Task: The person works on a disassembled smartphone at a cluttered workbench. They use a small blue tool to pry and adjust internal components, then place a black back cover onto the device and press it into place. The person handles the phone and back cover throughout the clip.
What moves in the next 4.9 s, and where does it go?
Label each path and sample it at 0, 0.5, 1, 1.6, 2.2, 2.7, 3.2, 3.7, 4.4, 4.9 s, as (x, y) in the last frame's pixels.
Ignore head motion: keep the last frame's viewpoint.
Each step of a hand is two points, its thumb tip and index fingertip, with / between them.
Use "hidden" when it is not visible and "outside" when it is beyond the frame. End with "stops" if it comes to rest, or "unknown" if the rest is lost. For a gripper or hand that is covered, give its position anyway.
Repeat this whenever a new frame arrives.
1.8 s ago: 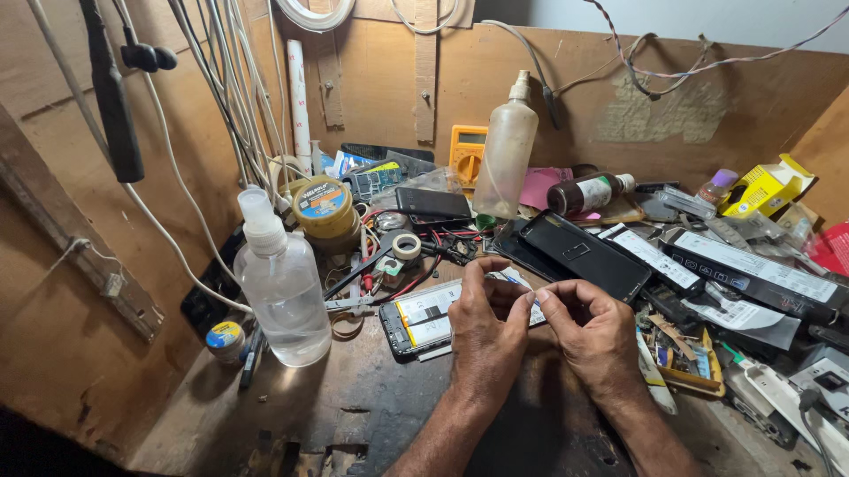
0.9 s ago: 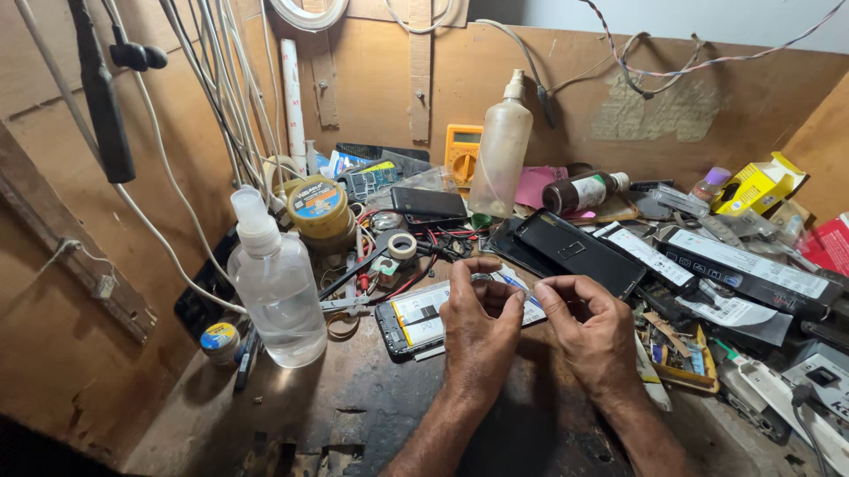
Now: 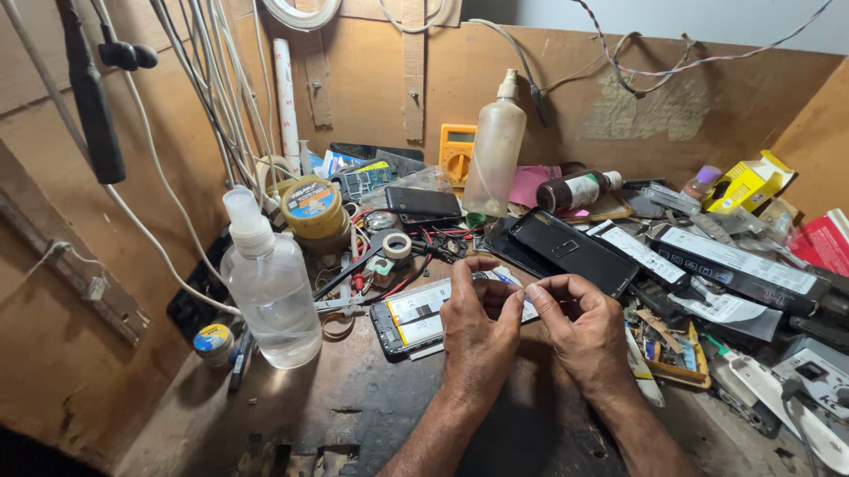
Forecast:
black phone back cover: (573, 253) (573, 253) (573, 253) (573, 253) (573, 253) (573, 253) (573, 253) (570, 253) (555, 260) (531, 305)
left hand: (518, 293)/(495, 264) (525, 296)/(499, 264) (516, 296)/(496, 262) (518, 304)/(509, 263) (510, 300)/(499, 265) (508, 288)/(496, 260) (502, 287)/(493, 260) (501, 286)/(492, 260) (506, 267)/(483, 251) (493, 288)/(472, 255)
right hand: (534, 291)/(533, 292) (538, 289)/(536, 292) (547, 282)/(545, 279) (530, 298)/(534, 291) (538, 290)/(545, 289) (575, 267)/(605, 235) (574, 289)/(615, 239) (577, 290)/(606, 242) (580, 300)/(606, 259) (561, 312)/(580, 262)

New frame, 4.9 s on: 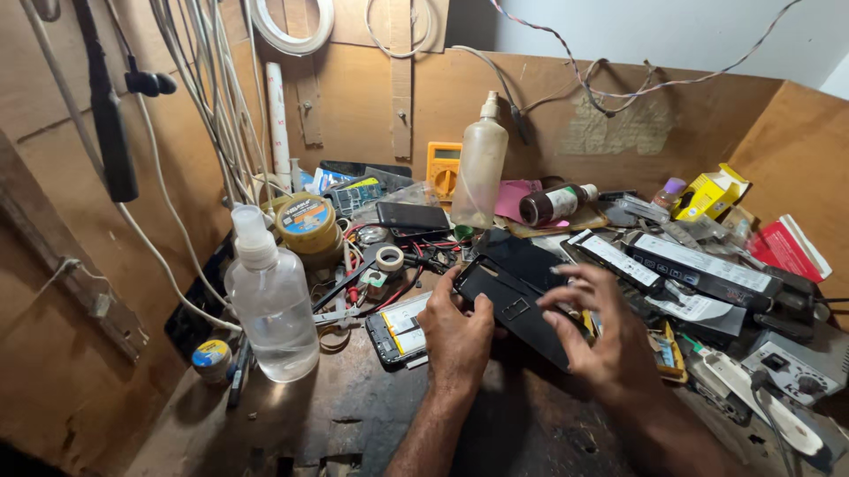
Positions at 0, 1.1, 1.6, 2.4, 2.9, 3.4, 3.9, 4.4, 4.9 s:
left hand: (482, 297)/(461, 266) (482, 298)/(471, 269) (482, 298)/(466, 270) (489, 297)/(476, 271) stops
right hand: (548, 318)/(564, 269) (585, 305)/(606, 255) (561, 283)/(587, 235) (515, 291)/(532, 244) (518, 290)/(533, 248) (519, 287)/(528, 243) (520, 283)/(531, 245) (517, 280)/(526, 241) (515, 282)/(522, 241)

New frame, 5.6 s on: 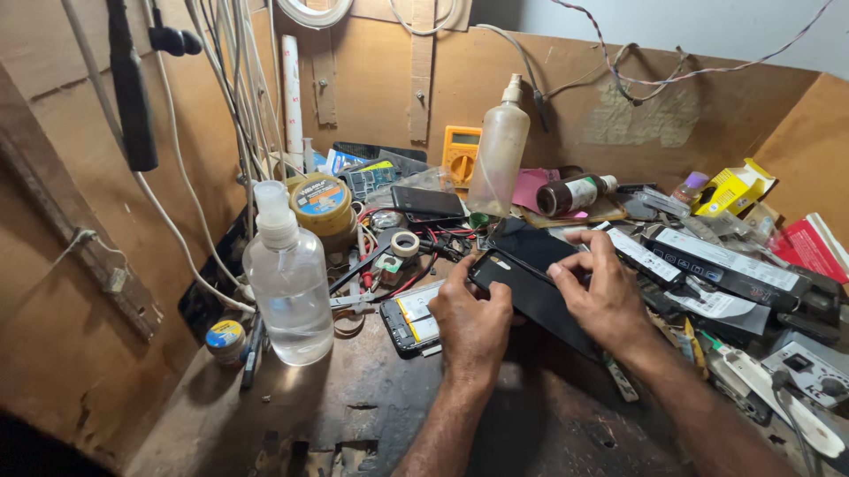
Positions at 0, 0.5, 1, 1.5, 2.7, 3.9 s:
left hand: (493, 284)/(475, 254) (494, 269)/(474, 252) (492, 280)/(474, 256) (494, 282)/(475, 258) (504, 285)/(491, 261) (489, 277)/(473, 254)
right hand: (555, 268)/(573, 236) (549, 290)/(559, 256) (532, 285)/(542, 253) (534, 281)/(544, 252) (529, 277)/(536, 248) (533, 351)/(560, 263)

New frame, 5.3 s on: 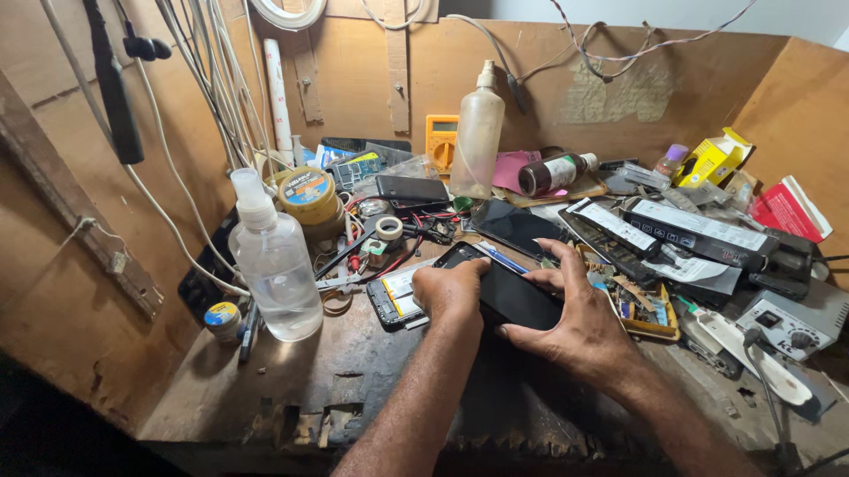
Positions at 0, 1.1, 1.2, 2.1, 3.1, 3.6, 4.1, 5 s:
black phone back cover: (507, 290) (506, 293) (506, 294) (505, 300) (499, 299) (511, 323) stops
left hand: (488, 264)/(453, 278) (487, 259)/(452, 271) (487, 260)/(454, 271) (492, 269)/(459, 279) (474, 254)/(437, 258) (435, 264)/(416, 246) (436, 270)/(422, 248) (506, 264)/(497, 240)
right hand: (505, 336)/(544, 235) (519, 266)/(524, 231) (513, 267)/(517, 233) (516, 275)/(530, 233) (516, 272)/(535, 234) (501, 270)/(517, 229) (503, 269)/(523, 228) (529, 263)/(521, 264)

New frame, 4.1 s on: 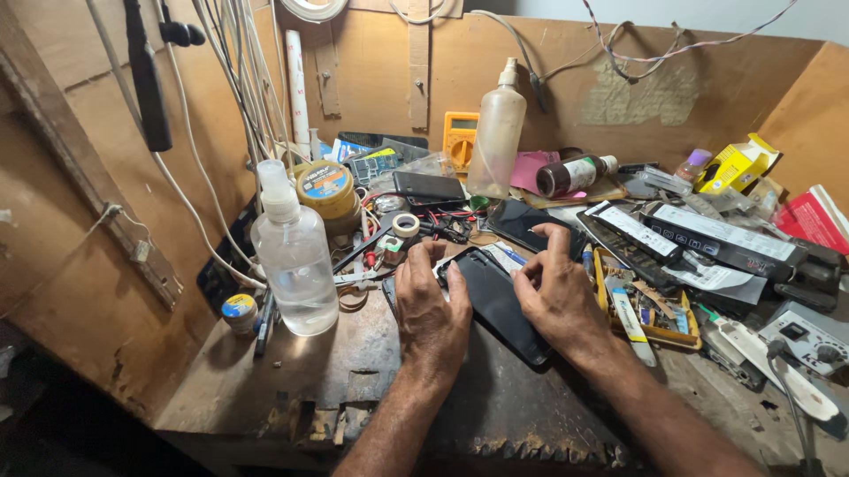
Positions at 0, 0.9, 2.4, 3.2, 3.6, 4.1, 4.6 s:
left hand: (451, 269)/(437, 246) (522, 266)/(513, 241) (528, 265)/(503, 239) (529, 266)/(505, 241) (528, 267)/(500, 242) stops
right hand: (518, 271)/(540, 229) (545, 265)/(536, 266) (548, 268)/(541, 268) (545, 264)/(540, 270) stops

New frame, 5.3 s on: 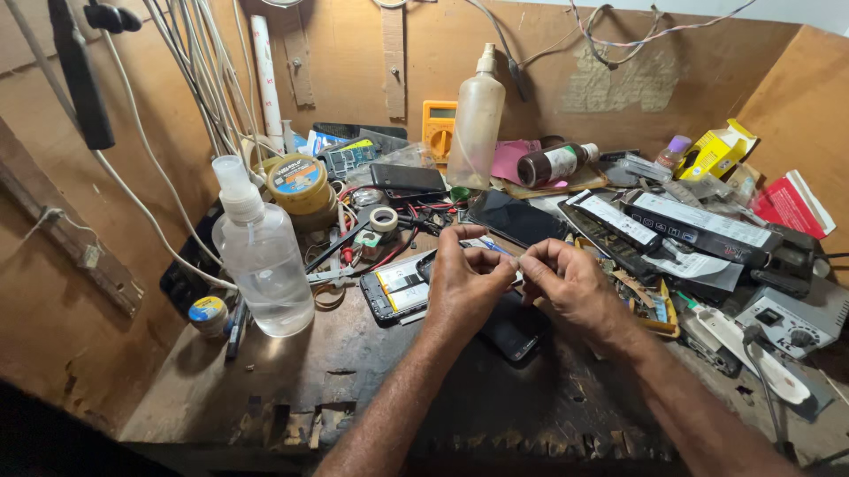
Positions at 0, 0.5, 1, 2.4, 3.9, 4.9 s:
black phone back cover: (505, 319) (505, 319) (505, 319) (505, 319) (489, 275) (472, 276)
left hand: (511, 262)/(481, 234) (487, 257)/(460, 223) (512, 265)/(458, 214) (496, 265)/(444, 206) (447, 244)/(397, 230) (479, 265)/(439, 259)
right hand: (524, 262)/(519, 271) (537, 258)/(530, 269) (532, 267)/(521, 278) (511, 272)/(517, 273) (481, 309)/(544, 242) (455, 318)/(526, 230)

